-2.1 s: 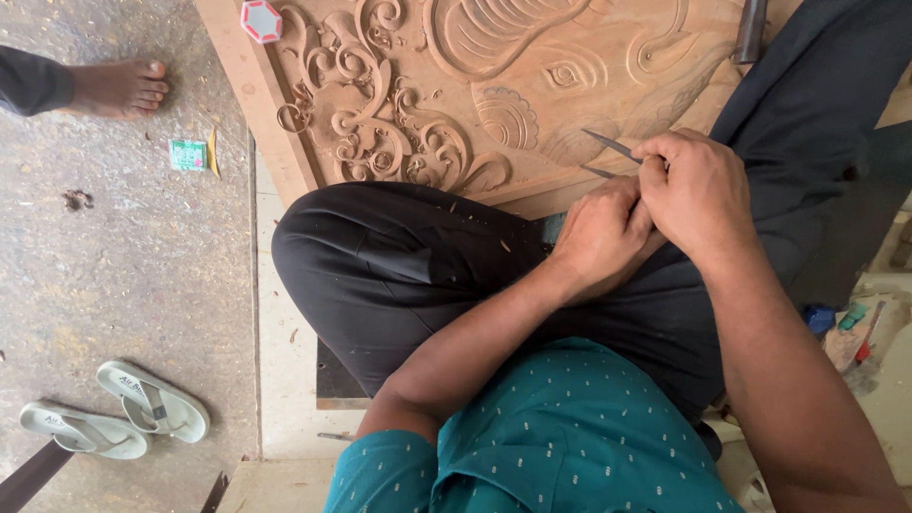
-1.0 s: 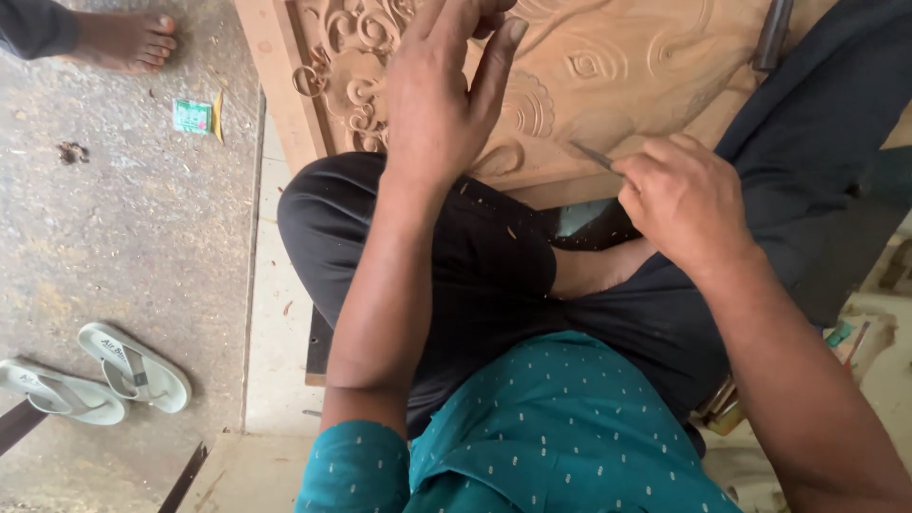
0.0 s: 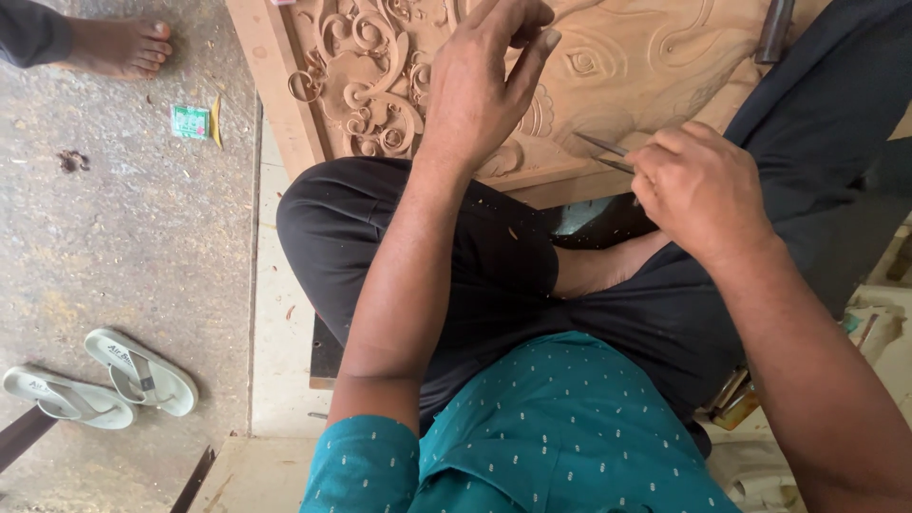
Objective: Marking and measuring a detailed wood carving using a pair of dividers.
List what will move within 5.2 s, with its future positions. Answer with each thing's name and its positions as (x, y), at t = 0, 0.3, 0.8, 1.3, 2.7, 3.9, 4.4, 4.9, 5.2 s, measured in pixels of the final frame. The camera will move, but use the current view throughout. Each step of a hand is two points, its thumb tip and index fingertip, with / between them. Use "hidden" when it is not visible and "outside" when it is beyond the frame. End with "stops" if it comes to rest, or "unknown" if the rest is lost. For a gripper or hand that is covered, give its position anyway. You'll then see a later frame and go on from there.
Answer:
metal dividers: (607, 152) (601, 153) (649, 137) (657, 135) (697, 155) (695, 195) (730, 184) (753, 176) (765, 173)
small red and white hexagonal container: outside outside outside outside outside outside (355, 119) (476, 356) (473, 402)
left hand: (553, 31)/(540, 19) (556, 37)/(544, 24) (557, 35)/(543, 21) (558, 35)/(547, 20) (589, 250)/(596, 217) (580, 227)/(587, 196) outside (453, 374)/(449, 299) (441, 406)/(447, 338)
right hand: (639, 171)/(634, 162) (631, 179)/(627, 172) (665, 151)/(663, 141) (669, 153)/(667, 144) (699, 170)/(700, 162) (694, 204)/(698, 200) unknown

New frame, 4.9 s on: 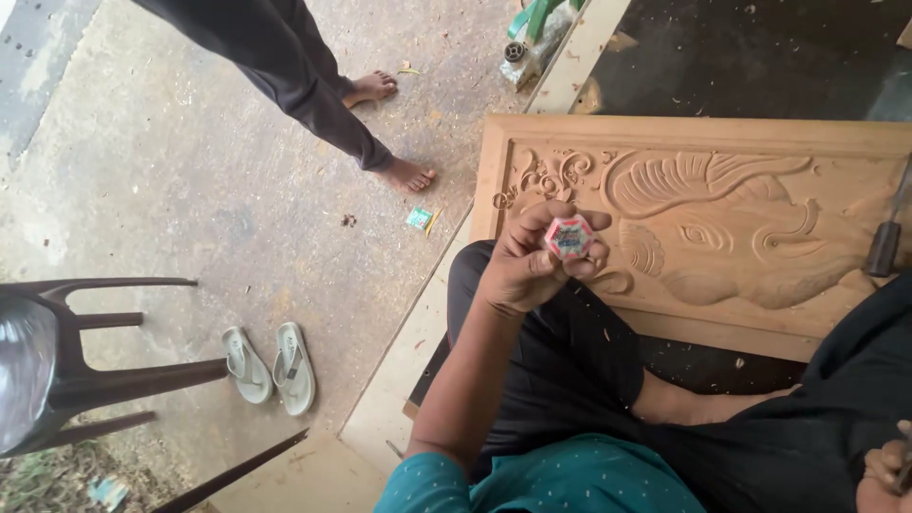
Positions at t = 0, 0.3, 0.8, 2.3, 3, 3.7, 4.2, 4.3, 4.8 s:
metal dividers: (889, 398) outside outside (880, 325) (753, 287) stops
small red and white hexagonal container: (569, 238) (562, 243) (565, 241) (611, 283) (650, 307) (674, 343) (668, 342) (667, 342) (657, 339)
left hand: (552, 258)/(566, 215) (542, 258)/(561, 213) (545, 257)/(566, 208) (623, 296)/(632, 263) (646, 321)/(648, 291) (662, 366)/(675, 318) (652, 358)/(672, 323) (646, 352)/(668, 321) (644, 342)/(652, 322)
right hand: outside/(906, 420) outside/(908, 418) outside (852, 350)/(887, 347) (694, 342)/(731, 306) (670, 367)/(687, 329) (674, 362)/(683, 327) (670, 358)/(682, 326) (658, 357)/(666, 320)

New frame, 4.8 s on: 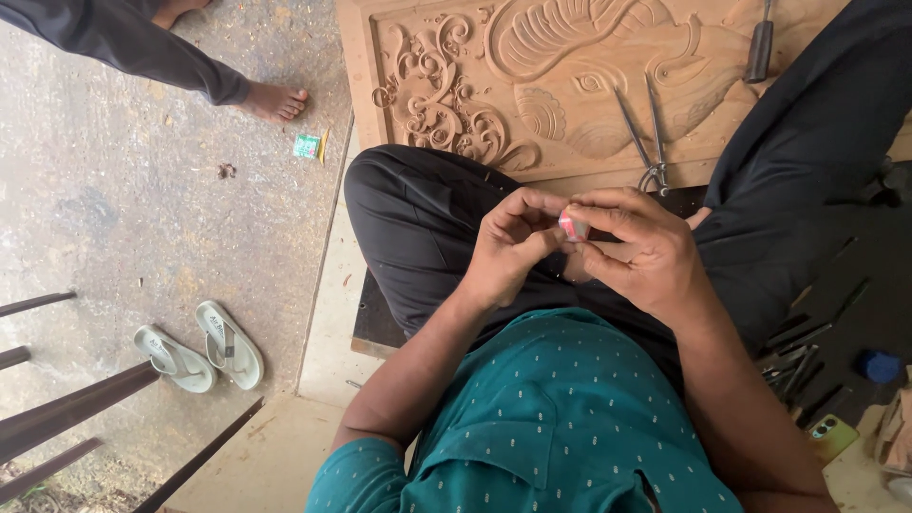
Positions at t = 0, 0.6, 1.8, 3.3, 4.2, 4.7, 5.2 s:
small red and white hexagonal container: (573, 225) (571, 219) (589, 219) (649, 249) hidden hidden hidden
clear plastic hexagonal cover: hidden hidden (614, 200) (589, 222) hidden hidden hidden
left hand: (562, 232)/(564, 209) (567, 236)/(564, 207) (576, 238)/(580, 205) (574, 241)/(584, 201) (490, 376)/(502, 351) (474, 381)/(483, 358) (498, 356)/(520, 326)
right hand: (578, 244)/(574, 204) (571, 240)/(572, 209) (622, 218)/(625, 192) (593, 238)/(605, 205) unknown

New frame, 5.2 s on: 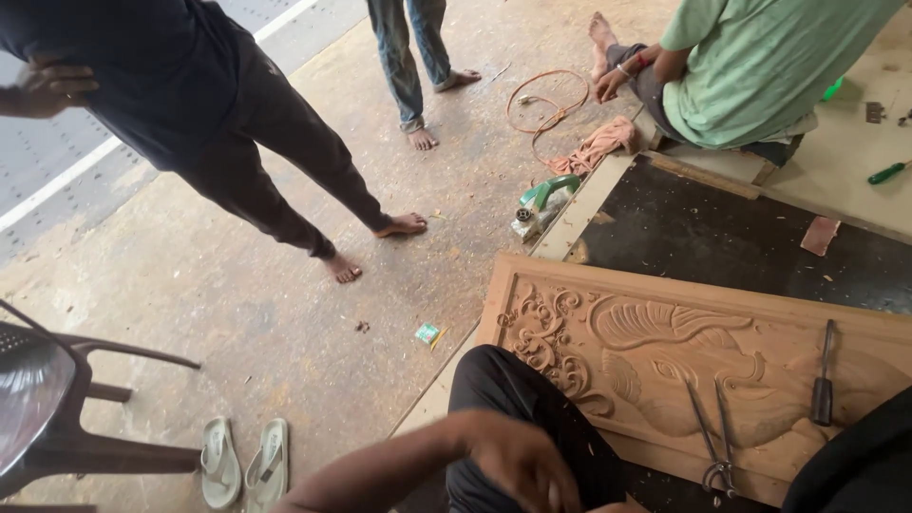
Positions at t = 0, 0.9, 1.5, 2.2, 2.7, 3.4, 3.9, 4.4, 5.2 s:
metal dividers: (712, 439) (712, 439) (712, 439) (712, 439) (712, 439) (712, 439) (712, 439) (712, 439) (746, 433)
small red and white hexagonal container: hidden (698, 455) (678, 442) (653, 478) (662, 481) outside hidden hidden hidden
left hand: outside (646, 459)/(654, 443) (657, 440)/(674, 429) (634, 483)/(655, 462) (648, 492)/(660, 466) outside outside outside outside
right hand: outside/(691, 481) (691, 466)/(700, 440) (672, 453)/(685, 426) (651, 494)/(673, 474) (659, 505)/(673, 469) outside unknown

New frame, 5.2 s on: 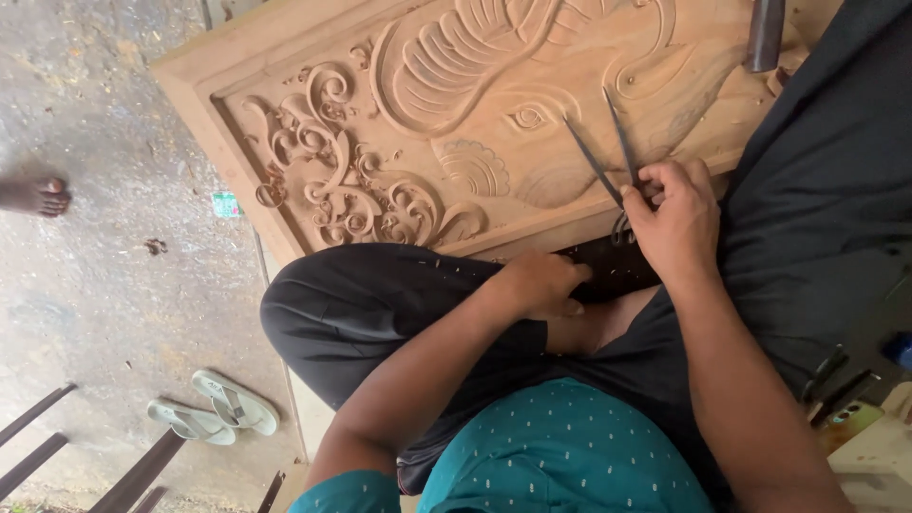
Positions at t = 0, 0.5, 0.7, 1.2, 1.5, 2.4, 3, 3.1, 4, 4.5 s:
metal dividers: (613, 164) (628, 178) (646, 205) (612, 258) (608, 260) (598, 250) stops
left hand: (578, 316)/(582, 283) (588, 313)/(594, 278) (599, 303)/(605, 273) (628, 347)/(625, 322) (623, 339)/(620, 319) (616, 328)/(617, 309) (617, 327)/(618, 308) (617, 328)/(618, 308) (615, 342)/(611, 322) (621, 326)/(625, 313)
right hand: (626, 188)/(644, 176) (649, 200)/(666, 190) (667, 237)/(682, 224) (634, 300)/(643, 285) (627, 299)/(633, 285) (618, 289)/(625, 277) (619, 290)/(626, 274) (621, 290)/(627, 273) (614, 296)/(618, 271) (613, 285)/(615, 263)

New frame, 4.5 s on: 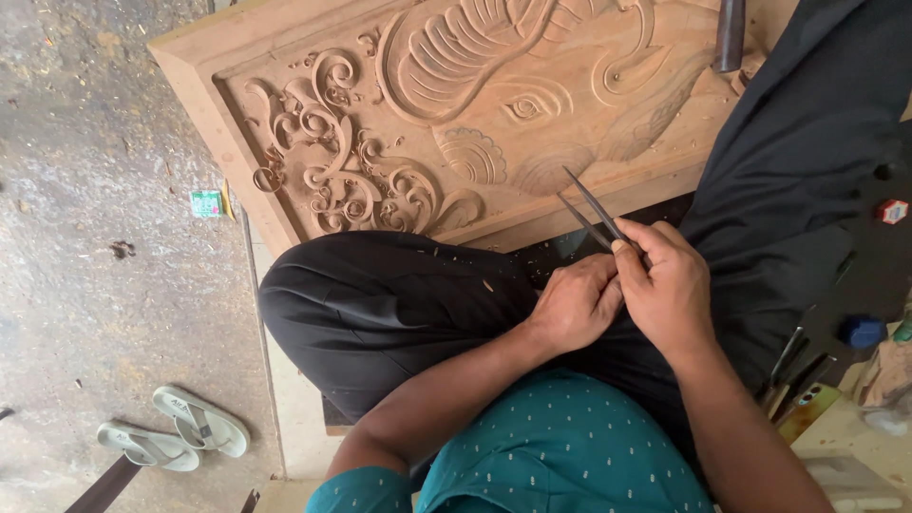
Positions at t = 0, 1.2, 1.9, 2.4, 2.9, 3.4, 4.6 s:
metal dividers: (597, 218) (586, 195) (585, 192) stops
left hand: (626, 282)/(628, 271) (623, 231)/(628, 254) (621, 228)/(629, 247) (620, 225)/(629, 244) stops
right hand: (619, 241)/(619, 221) (613, 204)/(612, 188) (615, 199)/(611, 184) (614, 198)/(614, 183) stops

